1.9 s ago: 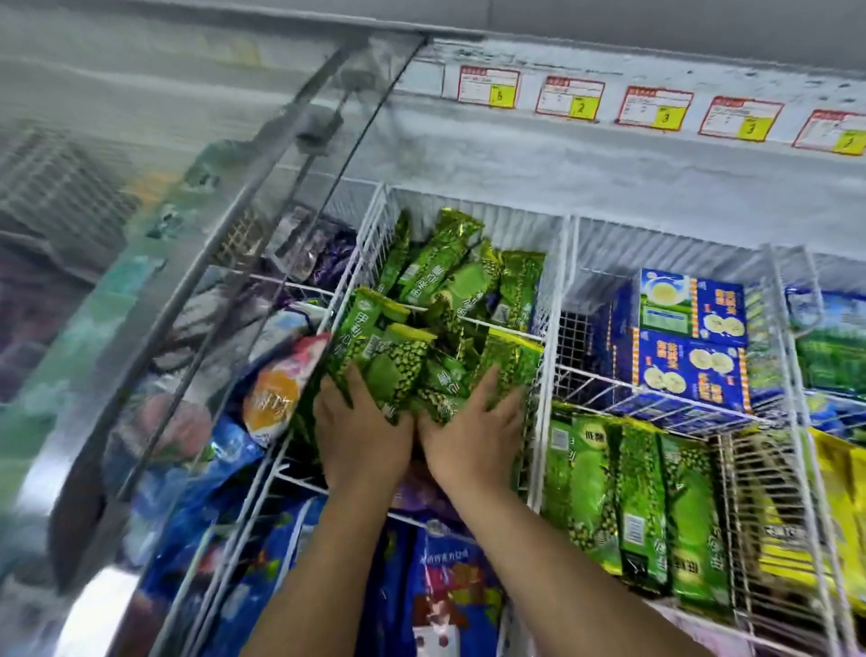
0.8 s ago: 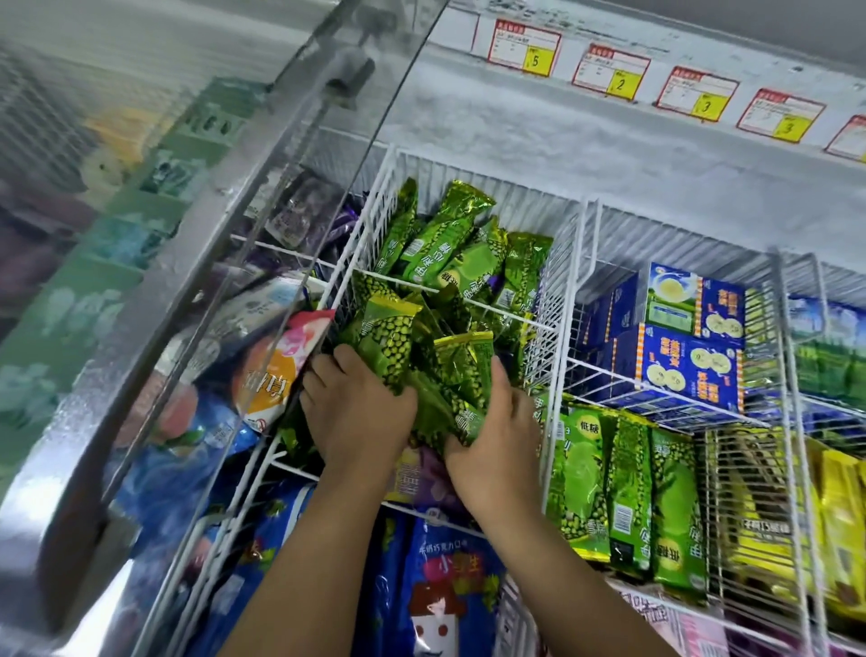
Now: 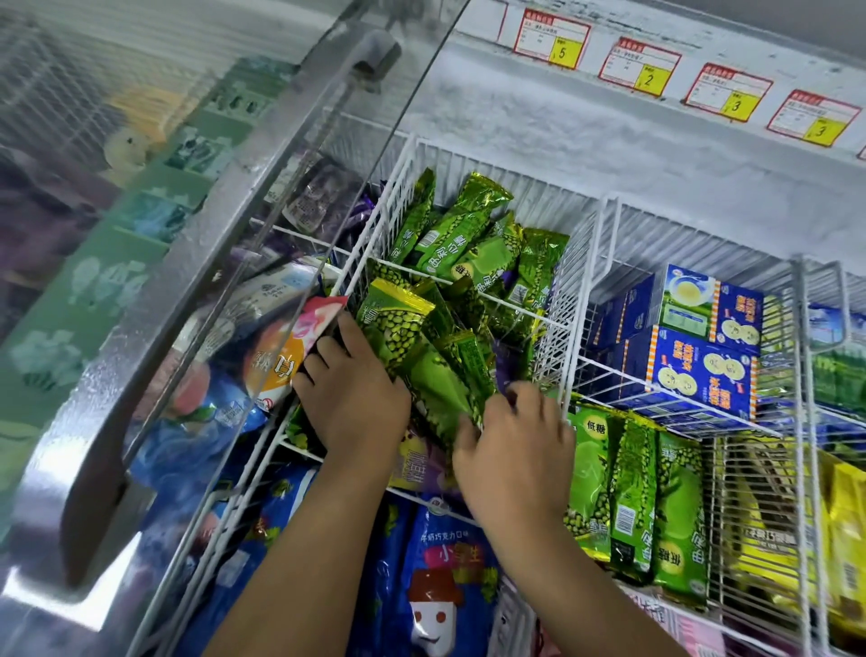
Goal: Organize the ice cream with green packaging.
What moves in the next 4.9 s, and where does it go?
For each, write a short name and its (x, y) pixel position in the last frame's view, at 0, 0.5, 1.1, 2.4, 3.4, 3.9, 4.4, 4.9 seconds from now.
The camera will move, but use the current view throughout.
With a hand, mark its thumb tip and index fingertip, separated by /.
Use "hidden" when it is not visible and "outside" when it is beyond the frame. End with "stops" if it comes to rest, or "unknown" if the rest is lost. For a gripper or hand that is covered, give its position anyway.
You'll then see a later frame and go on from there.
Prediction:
bunch of green ice cream packets: (430, 366) (432, 355) (441, 350) (734, 444) (671, 450) (644, 470) (627, 464) (639, 464)
left hand: (396, 369)/(335, 308) (396, 375)/(343, 308) (408, 384)/(361, 312) (693, 464)/(639, 372) (598, 473)/(578, 400) (600, 464)/(590, 408) (610, 453)/(605, 410) (647, 457)/(615, 409)
right hand: (462, 419)/(490, 404) (437, 404)/(491, 357) (471, 406)/(507, 344) (721, 506)/(781, 505) (705, 448)/(725, 452) (669, 495)/(727, 506) (647, 462)/(704, 442) (670, 462)/(689, 434)

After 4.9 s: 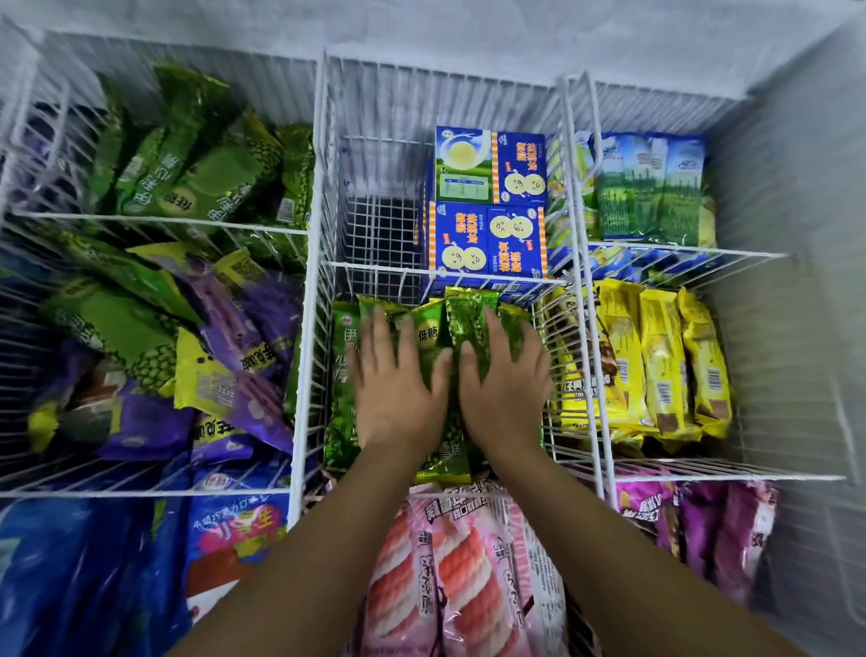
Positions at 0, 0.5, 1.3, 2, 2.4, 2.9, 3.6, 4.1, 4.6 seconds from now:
bunch of green ice cream packets: (119, 312) (119, 312) (97, 277) (113, 290) (100, 303) (66, 264) (449, 350) (448, 345) (455, 359)
left hand: (440, 349)/(404, 309) (424, 339)/(399, 295) (134, 275)/(64, 279) (174, 286)/(131, 310) (142, 315)/(118, 333) (81, 304)/(64, 308) (442, 376)/(416, 345) (466, 338)/(426, 326) (445, 351)/(415, 299)
right hand: (469, 345)/(489, 310) (452, 351)/(483, 311) (224, 294)/(237, 249) (285, 329)/(285, 306) (251, 323)/(232, 270) (204, 292)/(167, 215) (511, 374)/(523, 335) (523, 360)/(521, 315) (491, 361)/(521, 321)

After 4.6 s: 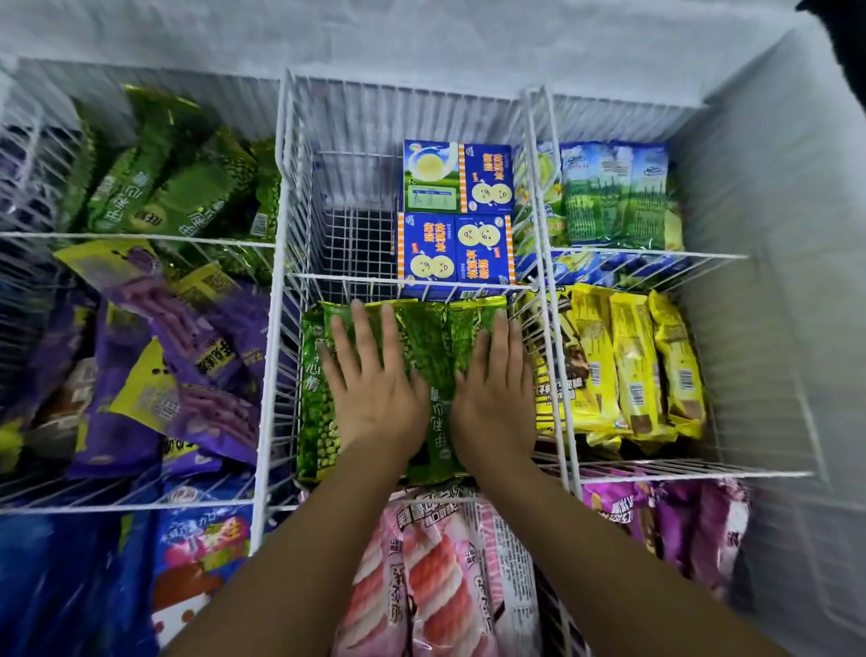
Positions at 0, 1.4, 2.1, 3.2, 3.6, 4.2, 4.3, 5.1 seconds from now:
bunch of green ice cream packets: (426, 366) (353, 369) (353, 369) (353, 369) (353, 369) hidden hidden hidden
bunch of green ice cream packets: (176, 179) (194, 163) (224, 186) (228, 166) (186, 55) (434, 348) (433, 356) (422, 367)
left hand: (415, 358)/(383, 308) (195, 183)/(104, 134) (209, 207)/(120, 162) (192, 188)/(133, 173) (115, 50)/(49, 60) (444, 364)/(384, 373) (441, 373)/(386, 380) (389, 354)/(356, 310)
right hand: (461, 367)/(490, 327) (211, 187)/(224, 123) (218, 212)/(257, 160) (231, 189)/(226, 114) (130, 73)/(189, 32) (457, 377)/(482, 331) (458, 383)/(483, 342) (427, 369)/(449, 323)

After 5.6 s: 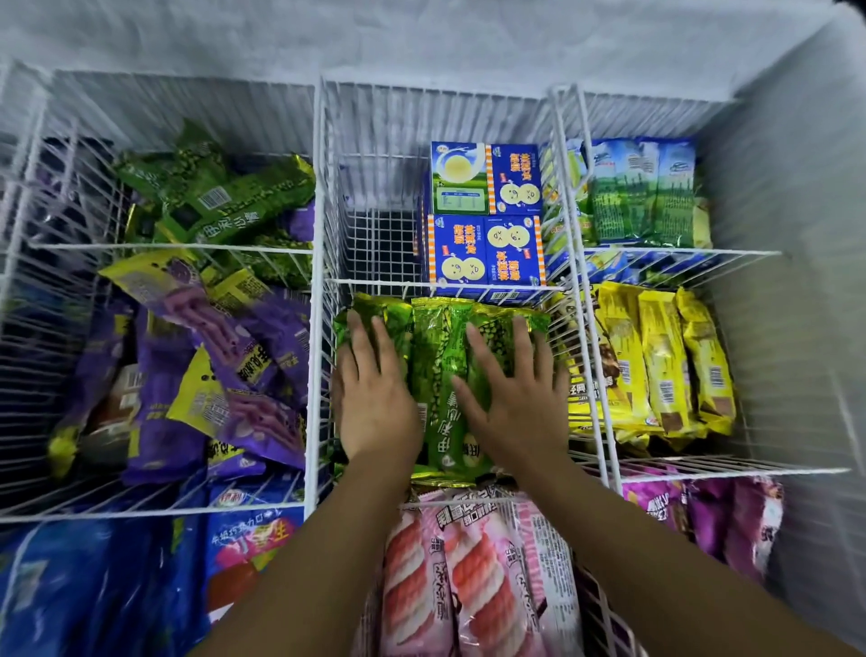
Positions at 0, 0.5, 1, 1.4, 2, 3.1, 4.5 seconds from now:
bunch of green ice cream packets: (440, 373) (443, 369) (447, 403) stops
bunch of green ice cream packets: (214, 194) (214, 194) (214, 194) (199, 181) (229, 200) (233, 209) (196, 69)
left hand: (397, 381)/(363, 312) (434, 353)/(419, 310) (274, 216)/(258, 185) (204, 183)/(122, 145) (229, 180)/(176, 161) (242, 207)/(182, 170) (203, 52)/outside
right hand: (455, 376)/(475, 325) (450, 367)/(467, 329) (325, 231)/(336, 176) (263, 213)/(213, 128) (268, 263)/(253, 189) (261, 256)/(260, 223) (290, 221)/(276, 130)

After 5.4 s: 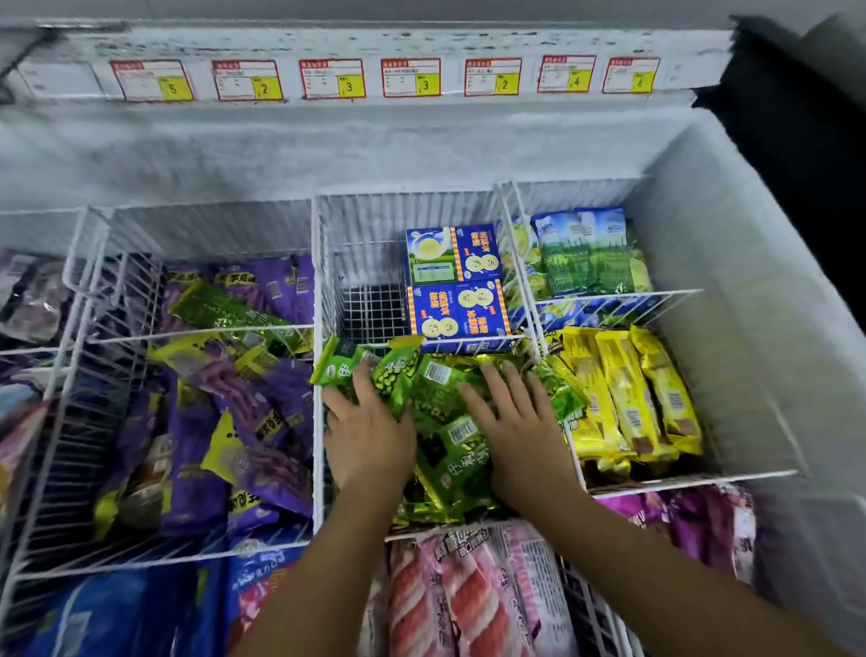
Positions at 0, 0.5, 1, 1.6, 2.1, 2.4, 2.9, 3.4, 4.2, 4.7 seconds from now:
bunch of green ice cream packets: (440, 406) (434, 411) (439, 406) (429, 409) (419, 414) (418, 418) (421, 408) (442, 416) stops
left hand: (414, 400)/(360, 359) (395, 402)/(353, 370) (380, 387)/(341, 360) (428, 407)/(366, 372) (399, 431)/(341, 378) (400, 438)/(338, 379) (396, 433)/(336, 372) (418, 405)/(358, 366) (420, 413)/(391, 364) (411, 408)/(408, 361)
right hand: (491, 476)/(463, 386) (505, 487)/(482, 446) (579, 423)/(575, 395) (449, 452)/(463, 367) (455, 465)/(471, 409) (450, 490)/(470, 413) (484, 453)/(497, 427) (468, 446)/(519, 389) (435, 502)/(433, 428) (444, 530)/(457, 485)

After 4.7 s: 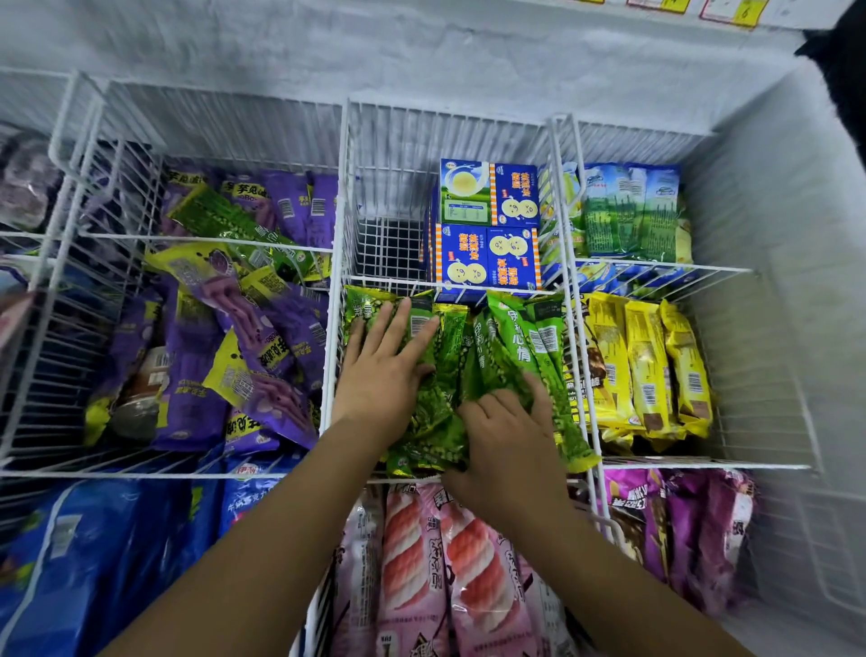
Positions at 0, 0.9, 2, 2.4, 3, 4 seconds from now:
left hand: (428, 354)/(431, 304) (442, 337)/(412, 297) (457, 372)/(456, 323) (466, 388)/(442, 352) (491, 357)/(498, 308) (437, 382)/(425, 336)
right hand: (450, 480)/(469, 438) (478, 359)/(501, 326) (480, 361)/(496, 324) (472, 356)/(485, 312) (489, 382)/(509, 338) (454, 388)/(474, 337)

